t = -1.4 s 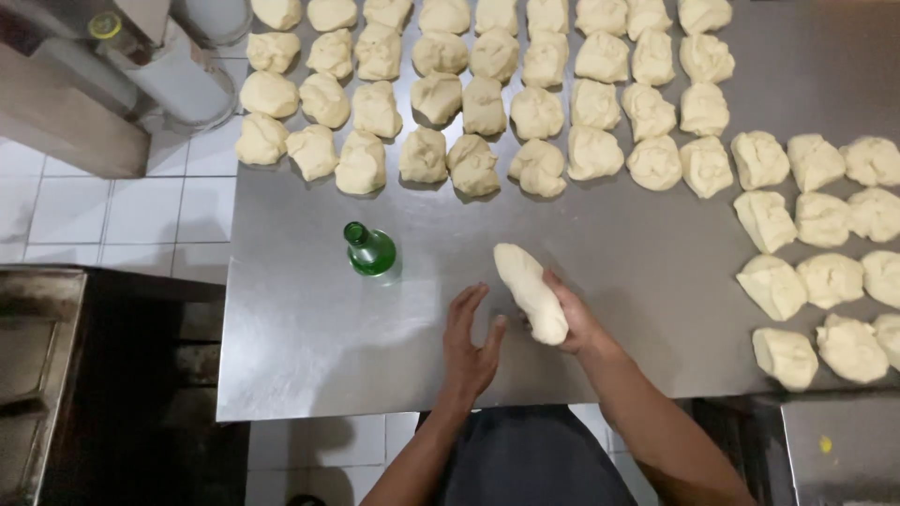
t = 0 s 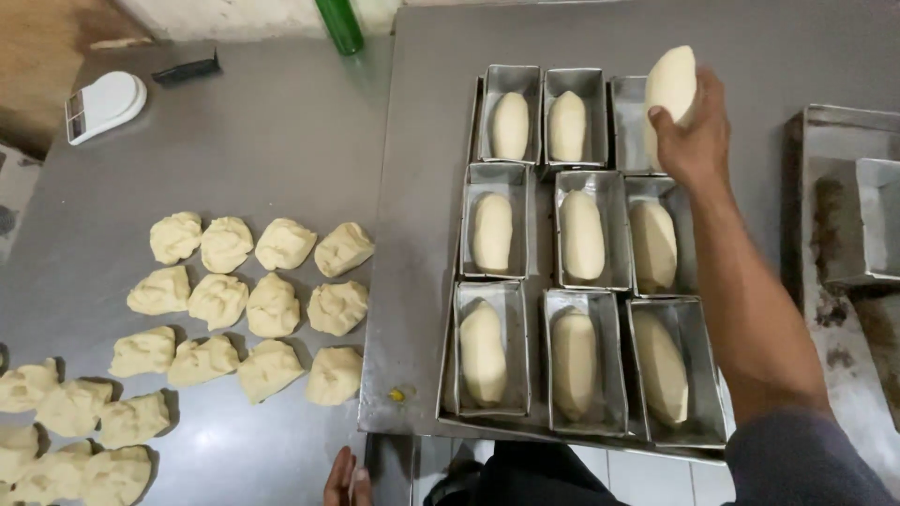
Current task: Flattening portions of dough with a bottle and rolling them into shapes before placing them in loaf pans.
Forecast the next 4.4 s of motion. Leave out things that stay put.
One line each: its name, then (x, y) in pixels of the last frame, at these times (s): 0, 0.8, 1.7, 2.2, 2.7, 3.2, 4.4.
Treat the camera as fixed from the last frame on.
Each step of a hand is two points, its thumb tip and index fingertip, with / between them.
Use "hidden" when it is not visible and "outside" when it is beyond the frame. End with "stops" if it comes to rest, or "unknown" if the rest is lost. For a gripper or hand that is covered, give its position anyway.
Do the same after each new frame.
left hand: (362, 468)/(343, 453) outside outside outside outside outside outside

